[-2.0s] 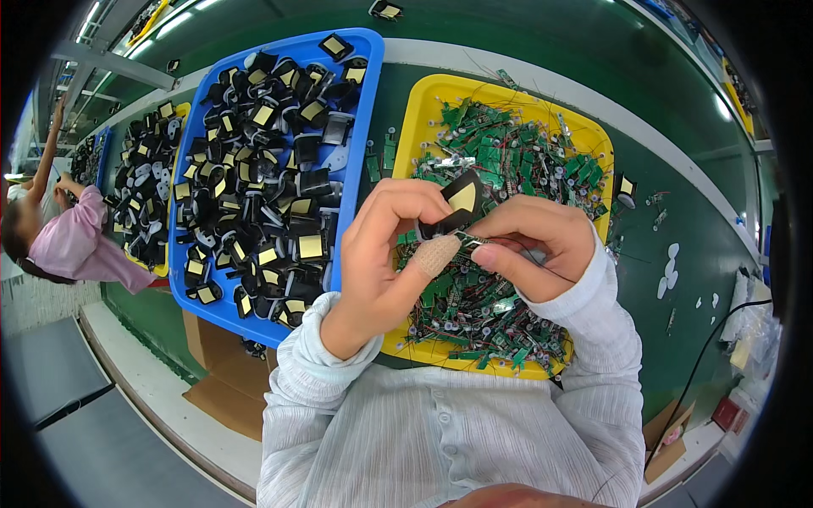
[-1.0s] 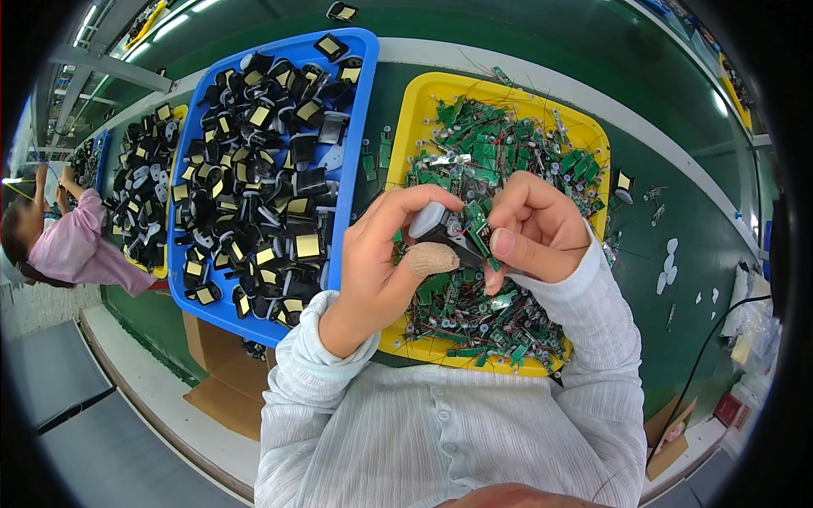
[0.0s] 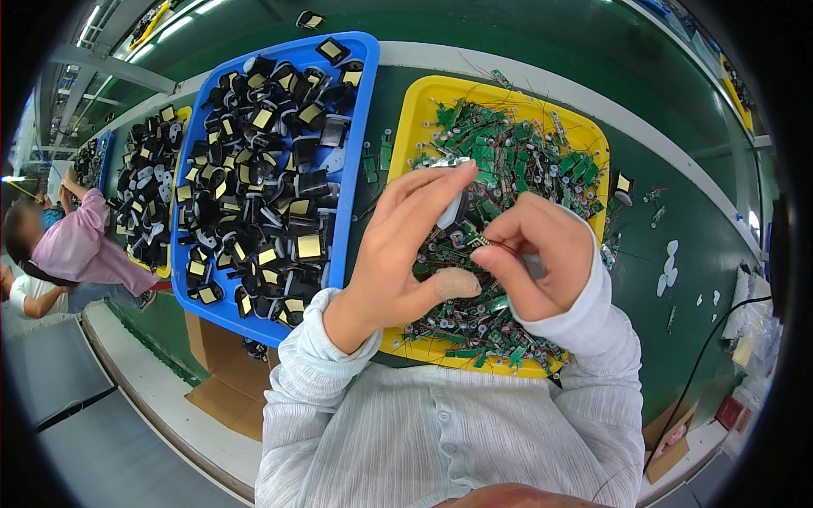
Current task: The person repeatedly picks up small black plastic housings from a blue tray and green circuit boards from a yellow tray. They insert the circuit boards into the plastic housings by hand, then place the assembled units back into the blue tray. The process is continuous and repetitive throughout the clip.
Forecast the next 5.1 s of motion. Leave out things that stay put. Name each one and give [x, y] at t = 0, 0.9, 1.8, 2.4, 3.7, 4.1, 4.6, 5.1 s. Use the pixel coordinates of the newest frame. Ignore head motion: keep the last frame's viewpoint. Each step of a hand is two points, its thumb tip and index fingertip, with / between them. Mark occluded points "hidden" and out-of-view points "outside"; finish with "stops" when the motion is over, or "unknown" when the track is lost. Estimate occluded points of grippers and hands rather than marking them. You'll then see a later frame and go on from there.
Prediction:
black plastic housing with yellow pad: [457, 216] [446, 219] [516, 114] [410, 17] stops
black plastic housing with yellow pad: hidden hidden hidden hidden [381, 178] [396, 174] [414, 177] [450, 189]
left hand: [481, 269]/[469, 172] [449, 256]/[468, 173] [384, 163]/[350, 127] [293, 144]/[270, 138] [377, 188]/[367, 186] [404, 194]/[384, 178] [411, 205]/[404, 179] [442, 227]/[439, 192]
right hand: [486, 257]/[498, 249] [473, 262]/[483, 249] [552, 142]/[553, 133] [581, 55]/[586, 39] [533, 238]/[549, 220] [496, 237]/[505, 200] [525, 226]/[539, 208] [516, 232]/[523, 214]

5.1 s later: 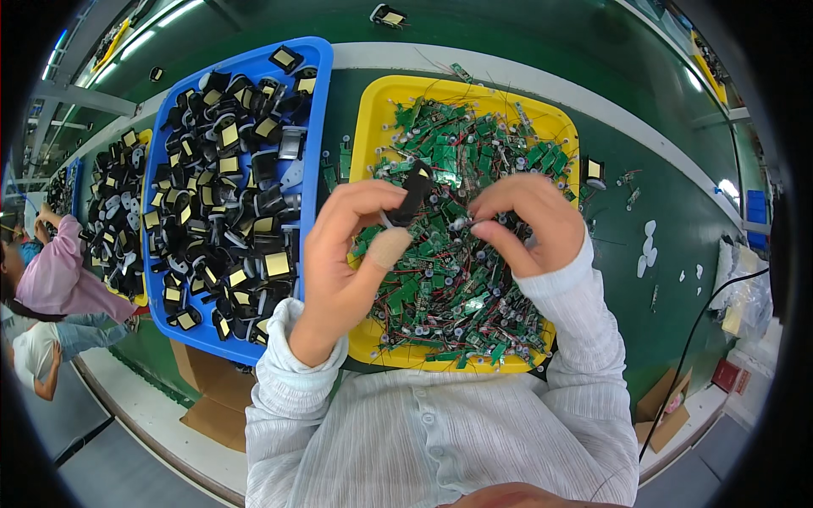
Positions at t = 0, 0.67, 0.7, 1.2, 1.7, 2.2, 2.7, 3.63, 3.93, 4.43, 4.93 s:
black plastic housing with yellow pad: [409, 197] [439, 224] [438, 225] [440, 234] [445, 233] [432, 241] [435, 267] [435, 273] [446, 242] [446, 247] [533, 97]
green circuit board with wires: [467, 221] [472, 263] [471, 263] [462, 275] [467, 265] [466, 266] [469, 262] [456, 277] [454, 266] [463, 270] hidden
left hand: [404, 237]/[398, 202] [441, 273]/[425, 234] [440, 273]/[424, 235] [427, 270]/[422, 250] [431, 274]/[428, 245] [427, 269]/[417, 248] [426, 272]/[434, 224] [427, 284]/[445, 234] [434, 274]/[454, 205] [445, 276]/[457, 209] [285, 182]/[262, 175]
right hand: [484, 232]/[489, 214] [461, 262]/[473, 253] [460, 263]/[471, 254] [447, 279]/[457, 264] [454, 273]/[462, 256] [471, 277]/[471, 260] [471, 277]/[478, 254] [464, 290]/[468, 286] [470, 282]/[482, 270] [471, 286]/[479, 272] [554, 138]/[564, 135]

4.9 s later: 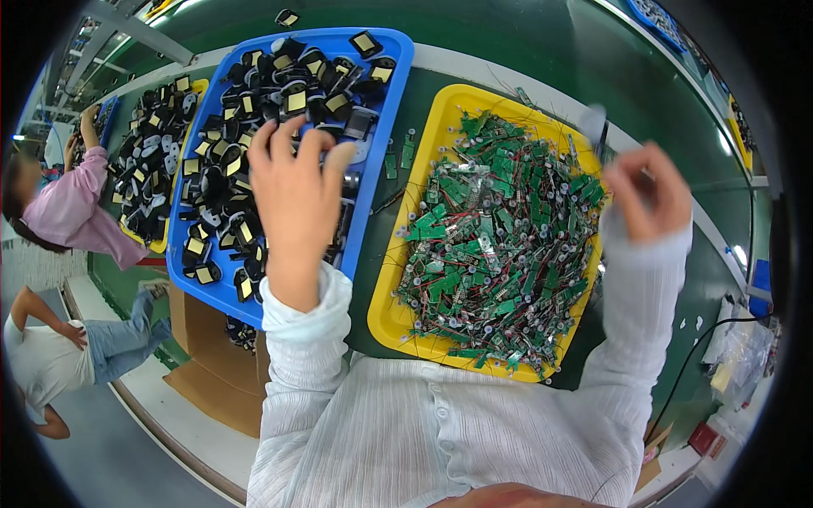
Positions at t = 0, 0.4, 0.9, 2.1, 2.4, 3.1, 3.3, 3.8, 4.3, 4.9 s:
black plastic housing with yellow pad: [596, 132] [559, 73] [261, 33] stops
black plastic housing with yellow pad: hidden hidden [363, 145] [460, 201] [486, 223] [492, 216] [498, 223] [498, 224] [504, 239] [507, 243]
green circuit board with wires: hidden hidden hidden [533, 233] [511, 251] [507, 261] [518, 254] [516, 259] [498, 276] [502, 270]
left hand: [351, 156]/[328, 145] [309, 153]/[289, 145] [382, 163]/[367, 121] [453, 228]/[452, 193] [472, 246]/[482, 213] [484, 260]/[482, 230] [493, 271]/[486, 234] [494, 275]/[485, 239] [482, 270]/[486, 245] [488, 279]/[491, 250]
right hand: [602, 170]/[610, 170] [569, 86]/[572, 79] [568, 226]/[569, 204] [533, 235]/[528, 223] [512, 255]/[516, 231] [495, 273]/[507, 240] [508, 265]/[513, 243] [512, 267]/[525, 256] [501, 278]/[511, 268] [500, 278]/[507, 267]

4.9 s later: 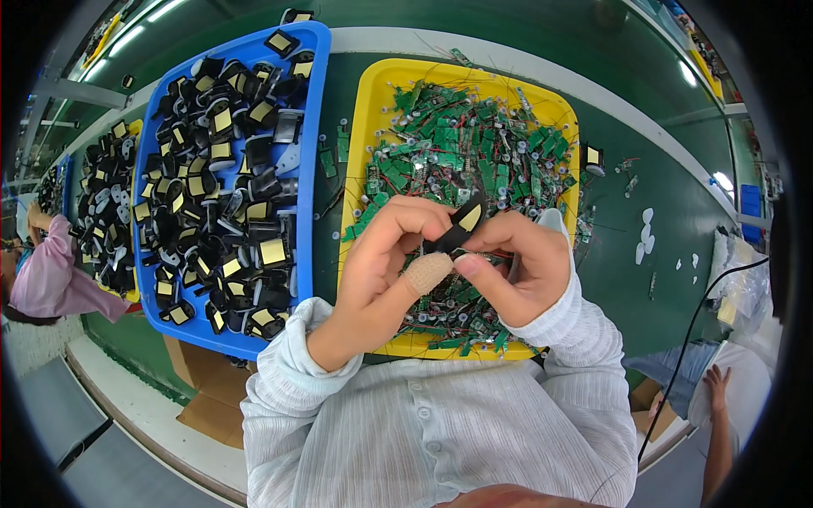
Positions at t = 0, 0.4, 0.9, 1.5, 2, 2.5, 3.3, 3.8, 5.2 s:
black plastic housing with yellow pad: [460, 225] [449, 222] [448, 250] [453, 257] [453, 264] [455, 232] [431, 191] [486, 25] [397, 14]
green circuit board with wires: [462, 255] [469, 240] [490, 257] [487, 264] [479, 263] [463, 256] hidden hidden hidden
left hand: [446, 269]/[443, 237] [451, 263]/[441, 226] [435, 256]/[446, 208] [446, 265]/[453, 221] [455, 276]/[455, 219] [456, 265]/[470, 192] [412, 234]/[394, 163] [279, 151]/[255, 132] [419, 213]/[404, 179]
right hand: [461, 265]/[467, 250] [466, 257]/[469, 244] [490, 268]/[494, 241] [492, 270]/[494, 241] [482, 274]/[485, 257] [468, 275]/[484, 264] [490, 210]/[492, 196] [500, 38]/[499, 30] [508, 187]/[493, 158]

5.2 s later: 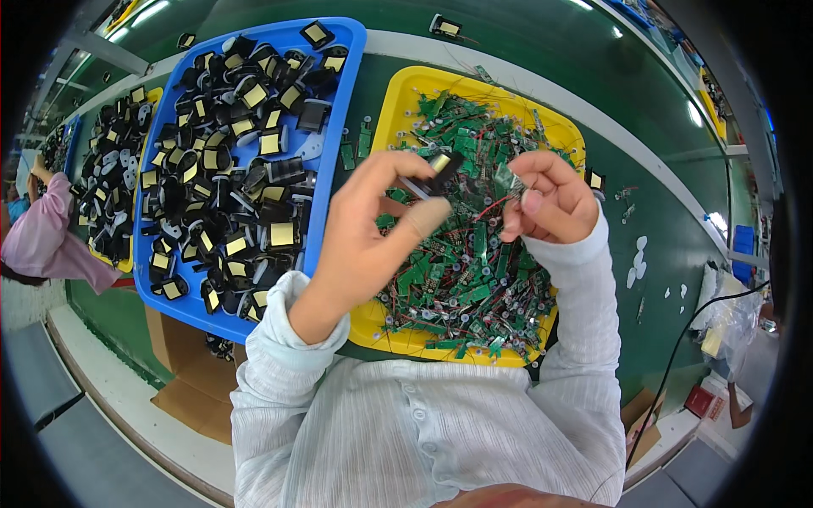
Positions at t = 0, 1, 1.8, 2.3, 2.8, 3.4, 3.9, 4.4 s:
black plastic housing with yellow pad: [433, 175] [472, 197] [480, 194] [488, 205] [477, 203] [469, 224] [463, 225] [466, 236]
green circuit board with wires: [507, 180] [496, 234] [489, 244] [487, 253] [479, 246] [495, 264] [496, 253] [488, 261]
left hand: [438, 209]/[427, 177] [472, 252]/[462, 207] [474, 257]/[466, 216] [459, 251]/[461, 224] [456, 244]/[466, 218] [465, 266]/[466, 216] [457, 248]/[466, 207] [457, 268]/[468, 213]
right hand: [522, 196]/[510, 168] [487, 242]/[496, 229] [483, 250]/[491, 239] [478, 260]/[489, 246] [477, 257]/[486, 237] [486, 279]/[491, 260] [495, 265]/[505, 245] [485, 272]/[493, 258]

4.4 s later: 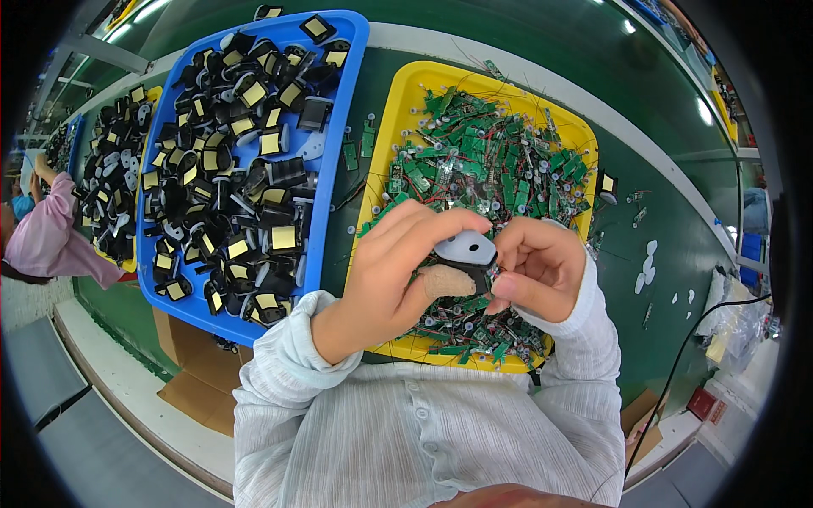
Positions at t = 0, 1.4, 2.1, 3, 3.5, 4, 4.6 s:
black plastic housing with yellow pad: [467, 260] [545, 48] [506, 33] stops
black plastic housing with yellow pad: hidden hidden [307, 128] [469, 204] [469, 202] [457, 208] [451, 236]
green circuit board with wires: hidden hidden hidden [491, 240] [493, 237] [460, 245] [491, 251]
left hand: [461, 278]/[473, 223] [303, 144]/[286, 145] [337, 131]/[308, 104] [461, 248]/[454, 208] [459, 247]/[451, 217] [441, 240]/[435, 217] [444, 250]/[456, 194]
right hand: [489, 284]/[499, 270] [554, 64]/[559, 59] [438, 174]/[473, 160] [477, 239]/[488, 234] [471, 238]/[490, 237] [464, 257]/[464, 236] [501, 250]/[502, 236]

